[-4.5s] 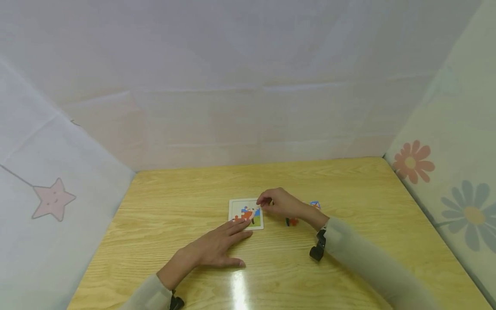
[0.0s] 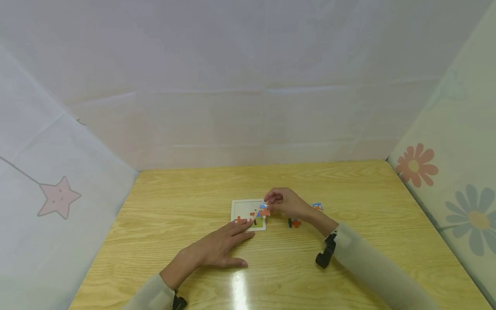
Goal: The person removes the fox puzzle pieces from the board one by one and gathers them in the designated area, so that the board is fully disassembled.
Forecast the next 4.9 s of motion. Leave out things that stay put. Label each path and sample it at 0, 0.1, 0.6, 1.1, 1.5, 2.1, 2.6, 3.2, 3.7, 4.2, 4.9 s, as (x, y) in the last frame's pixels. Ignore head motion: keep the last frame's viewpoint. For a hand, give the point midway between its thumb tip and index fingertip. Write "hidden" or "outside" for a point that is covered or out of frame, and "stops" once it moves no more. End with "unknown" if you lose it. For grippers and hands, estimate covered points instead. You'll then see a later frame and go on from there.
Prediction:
puzzle piece with blue top and orange fox body: (264, 211) (267, 211) (277, 214) (288, 217) (295, 218) (305, 221) (308, 222) (308, 222) (308, 226) stops
right hand: (256, 204) (258, 205) (270, 209) (280, 211) (287, 213) (298, 215) (300, 217) (300, 218) (294, 215) (270, 211) (250, 209)

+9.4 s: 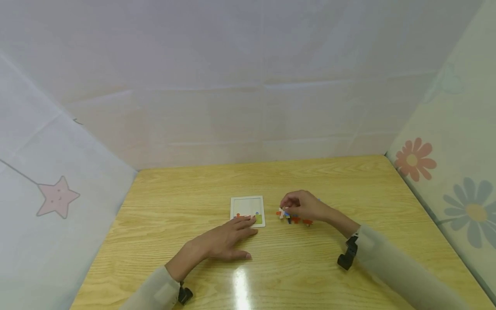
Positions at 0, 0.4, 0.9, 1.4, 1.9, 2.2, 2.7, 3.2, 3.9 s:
puzzle piece with white fox cheek: (283, 214) (295, 215) (308, 216) (318, 215) (324, 215) (325, 216) (325, 217) (325, 218) hidden
right hand: (274, 210) (286, 211) (298, 212) (309, 211) (315, 213) (316, 213) (315, 214) (314, 214) (291, 208)

